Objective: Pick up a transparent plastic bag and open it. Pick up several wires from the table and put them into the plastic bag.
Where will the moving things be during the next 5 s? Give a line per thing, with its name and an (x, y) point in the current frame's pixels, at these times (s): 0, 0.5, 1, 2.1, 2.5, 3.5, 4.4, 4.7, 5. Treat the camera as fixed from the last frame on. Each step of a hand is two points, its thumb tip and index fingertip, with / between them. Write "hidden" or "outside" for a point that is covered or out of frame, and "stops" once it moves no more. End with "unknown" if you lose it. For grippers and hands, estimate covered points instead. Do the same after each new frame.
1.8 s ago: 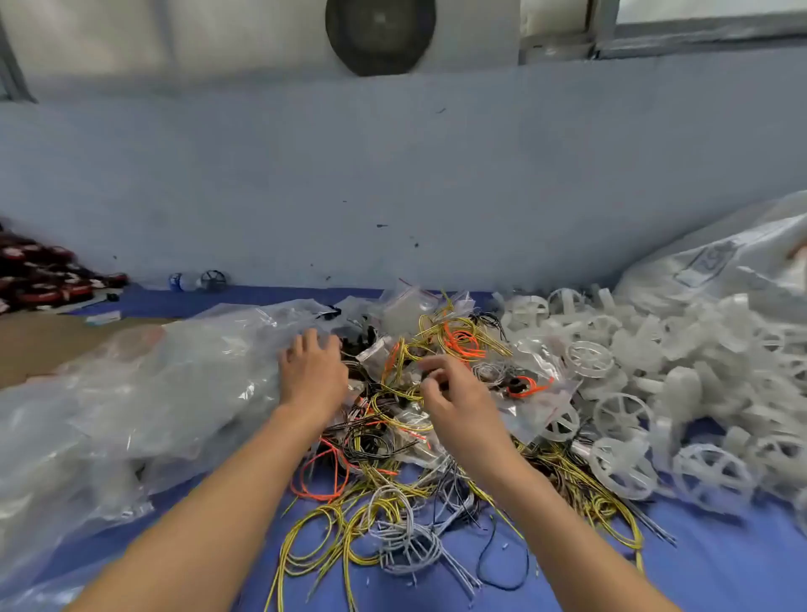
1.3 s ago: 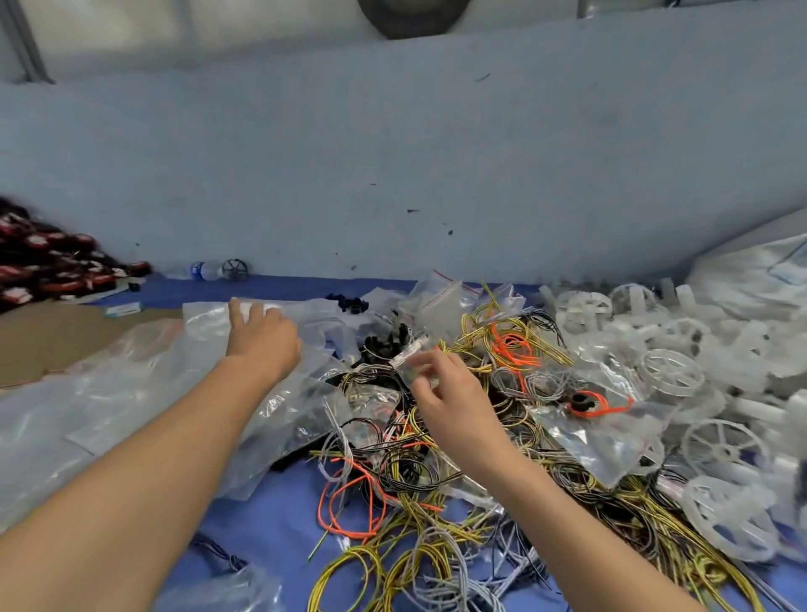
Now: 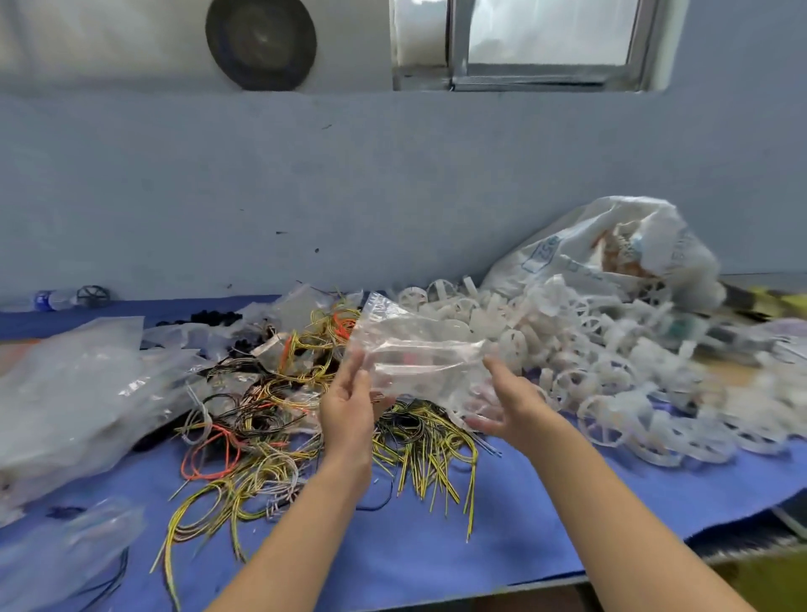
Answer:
clear zip bag: (419, 363) (401, 395) (436, 460) (450, 464) (455, 466) (447, 454) (398, 442) (402, 449) (404, 439)
coiled white wire: (280, 486) (280, 486) (280, 486) (288, 474) (291, 469) (357, 444) (420, 439) (443, 437) (439, 432)
left hand: (366, 374)/(364, 348) (330, 391)/(347, 404) (361, 431)/(367, 453) (271, 445)/(269, 446) (305, 505)/(297, 499) (370, 426)/(369, 441) unknown
right hand: (479, 357)/(478, 378) (474, 359)/(473, 391) (389, 429)/(388, 404) (382, 442)/(379, 448) (383, 440)/(379, 439) (379, 415)/(374, 408) (334, 428)/(319, 422) (353, 428)/(341, 425) (359, 418)/(349, 417)

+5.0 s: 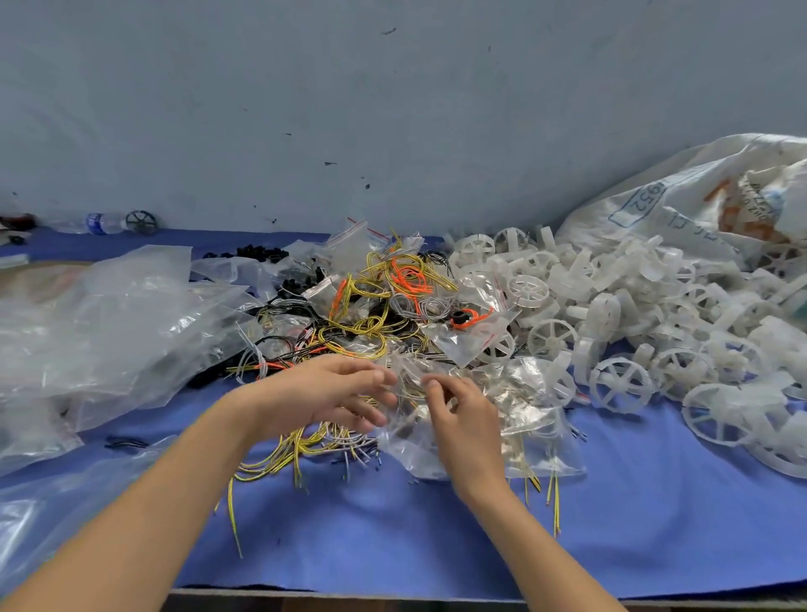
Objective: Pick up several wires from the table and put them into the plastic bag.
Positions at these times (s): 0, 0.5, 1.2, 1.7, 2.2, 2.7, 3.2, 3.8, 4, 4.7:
clear zip bag: (492, 416) (487, 422) (487, 425) (486, 423) (500, 425) (519, 433) (508, 429) (507, 432) (501, 431) (488, 429)
coiled white wire: (527, 410) (534, 422) (535, 426) (535, 424) (547, 421) (555, 424) (554, 428) hidden hidden hidden
coiled yellow wire: (309, 439) (334, 429) (333, 424) (298, 346) (393, 415) (436, 437) (483, 438) (549, 439) (537, 435) (533, 438)
looped orange wire: (275, 367) (275, 367) (275, 367) (275, 367) (275, 367) (275, 367) (275, 367) (275, 367) (275, 367) (285, 393)
left hand: (386, 377)/(397, 384) (346, 402)/(350, 388) (317, 425)/(309, 428) (275, 330)/(268, 323) (387, 384)/(403, 389) (436, 407)/(444, 416) unknown
right hand: (430, 381)/(417, 379) (434, 390)/(423, 387) (435, 392)/(423, 388) (435, 392)/(423, 388) (431, 385)/(420, 387) (427, 385)/(416, 384) (410, 385)/(400, 382) (442, 386)/(429, 379) (434, 393)/(422, 391) (436, 395)/(425, 395)

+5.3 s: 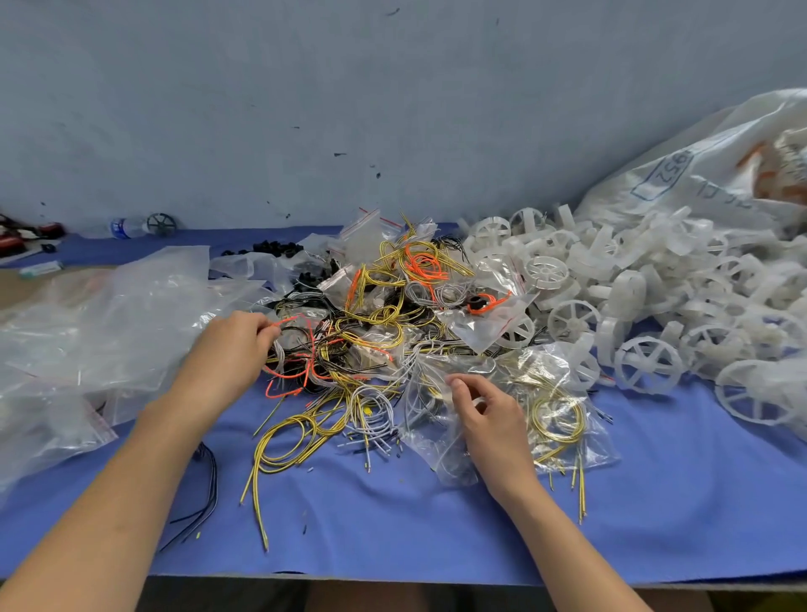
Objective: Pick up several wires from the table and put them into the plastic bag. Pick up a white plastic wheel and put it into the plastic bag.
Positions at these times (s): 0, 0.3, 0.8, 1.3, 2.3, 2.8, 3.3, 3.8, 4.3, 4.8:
clear zip bag: (511, 414) (512, 413) (511, 412) (511, 414) (510, 414) (513, 414) (525, 407) (531, 412) (534, 411) (519, 403)
coiled yellow wire: (556, 419) (556, 418) (558, 419) (558, 419) (558, 419) (559, 421) (566, 423) (570, 424) (578, 418) (569, 413)
looped orange wire: (290, 363) (290, 340) (305, 372) (302, 384) (316, 345) (405, 411) (421, 381) (469, 388) (516, 396) (561, 403)
grey wire bundle: (275, 357) (275, 365) (268, 400) stops
left hand: (276, 323)/(273, 340) (300, 294)/(312, 304) (303, 330)/(300, 355) (265, 360)/(285, 358) (289, 329)/(291, 332) (386, 375)/(385, 397) (386, 343)/(383, 370) (447, 404)/(461, 395) unknown
right hand: (457, 383)/(443, 382) (457, 382)/(445, 382) (459, 380)/(447, 379) (456, 381)/(444, 381) (458, 380)/(446, 381) (456, 372)/(444, 372) (450, 356)/(441, 355) (433, 354)/(425, 354) (436, 360)/(425, 354) (454, 361)/(445, 358)

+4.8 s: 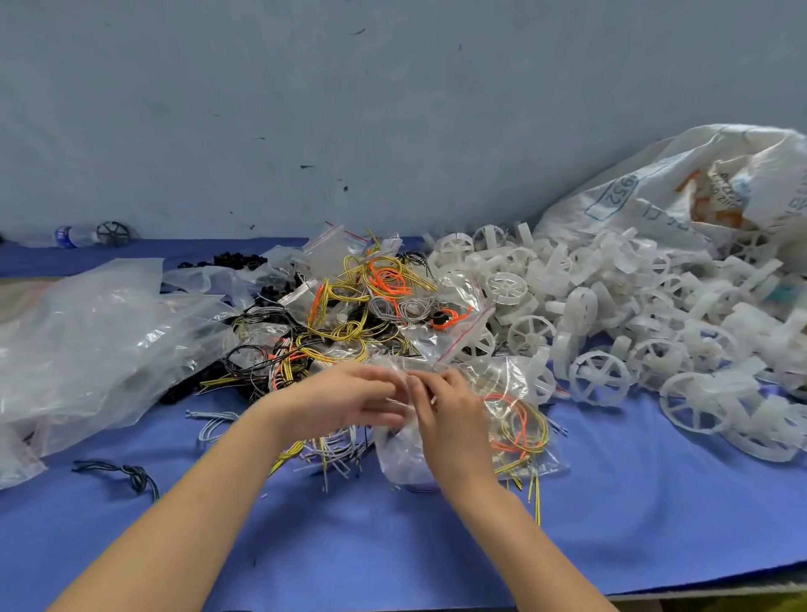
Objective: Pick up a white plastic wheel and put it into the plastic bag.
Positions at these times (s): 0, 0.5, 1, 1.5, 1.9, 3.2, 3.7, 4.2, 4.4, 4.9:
clear zip bag: (477, 420) (467, 417) (468, 413) (469, 418) (473, 421) (478, 413) (482, 415) (465, 424) stops
looped orange wire: (508, 424) (495, 423) (493, 425) (494, 423) (497, 421) (507, 425) (521, 429) (495, 430) stops
left hand: (398, 394)/(415, 399) (344, 363)/(360, 365) (344, 367)/(361, 371) (390, 304)/(407, 307) (440, 305)/(447, 302) (417, 389)/(435, 398) unknown
right hand: (413, 379)/(405, 376) (409, 375)/(403, 385) (412, 372)/(406, 383) (407, 377)/(405, 384) (412, 373)/(407, 381) (389, 349)/(394, 354) (384, 358)/(383, 366) (399, 366)/(396, 373) (389, 366)/(386, 376) (404, 374)/(401, 382)

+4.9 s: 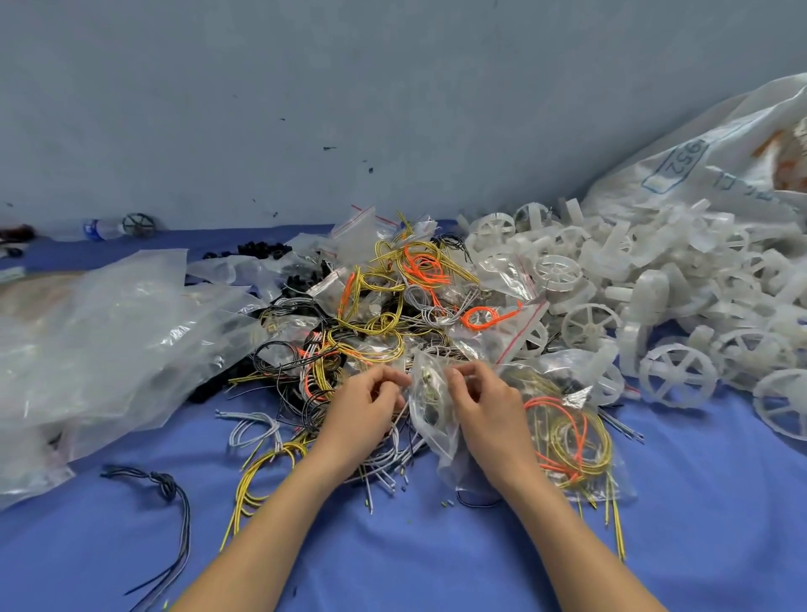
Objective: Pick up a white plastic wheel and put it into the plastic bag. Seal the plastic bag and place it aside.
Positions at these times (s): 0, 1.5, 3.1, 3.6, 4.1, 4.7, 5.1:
clear zip bag: (520, 427) (523, 430) (542, 447) (528, 469) (508, 460) (549, 446) (551, 450)
coiled yellow wire: (581, 445) (581, 442) (620, 455) (636, 467) (623, 465) (667, 472) (632, 508)
looped orange wire: (556, 438) (556, 437) (609, 451) (617, 489) (641, 492) (663, 495) (591, 474)
small clear packet of parts: (288, 334) (292, 303) (565, 423) (582, 433) (598, 441) hidden hidden
left hand: (391, 384)/(412, 384) (287, 284)/(304, 279) (439, 326)/(431, 340) unknown
right hand: (450, 372)/(447, 380) (452, 371)/(446, 381) (411, 374)/(413, 374) (452, 351)/(439, 361) (493, 354)/(471, 354) (553, 382)/(542, 397) (615, 345)/(638, 340)

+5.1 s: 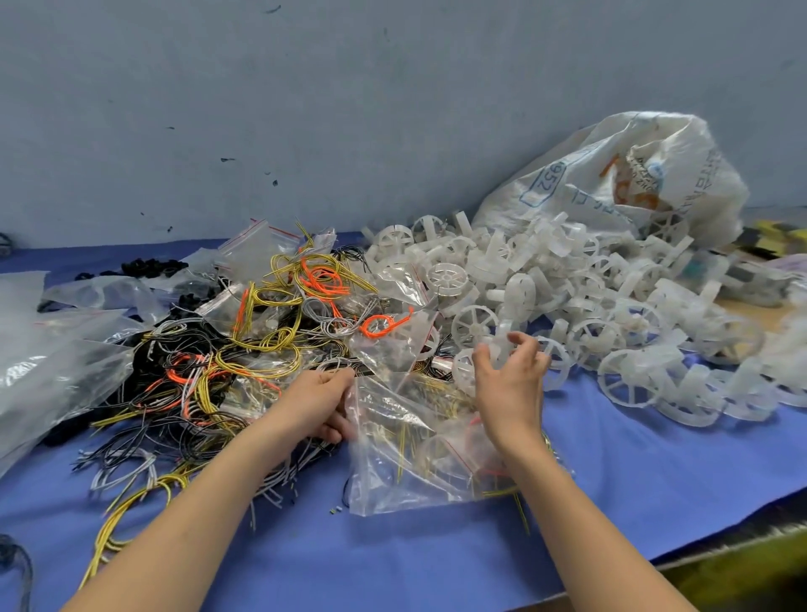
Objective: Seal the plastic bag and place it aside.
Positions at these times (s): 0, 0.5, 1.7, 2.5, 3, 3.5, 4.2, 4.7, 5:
clear zip bag: (435, 444) (433, 448) (431, 434) (423, 416) (418, 415) (409, 416) (394, 423) stops
coiled yellow wire: (502, 486) (493, 483) (493, 436) (494, 428) (486, 435) (485, 439) (450, 459) (468, 438) (469, 439)
looped orange wire: (469, 461) (462, 455) (480, 445) (487, 429) hidden hidden (433, 427) (440, 430) (442, 428)
white plastic wheel: (485, 363) (478, 352) (285, 384) (357, 416) hidden hidden hidden (450, 385) (451, 383)
white plastic wheel: (550, 361) (550, 361) (550, 361) (550, 361) (550, 361) (550, 361) (550, 361) (537, 362) (527, 351)
left hand: (352, 373)/(347, 401) (340, 362)/(349, 398) (262, 387)/(295, 400) (340, 422)/(329, 453) (379, 402)/(397, 396) unknown
right hand: (484, 342)/(505, 336) (480, 329)/(490, 325) (311, 432)/(337, 386) (361, 360)/(360, 373) (334, 379)/(335, 382) (320, 384)/(319, 391) (451, 325)/(439, 314) (521, 355)/(568, 343) (553, 340)/(552, 330)

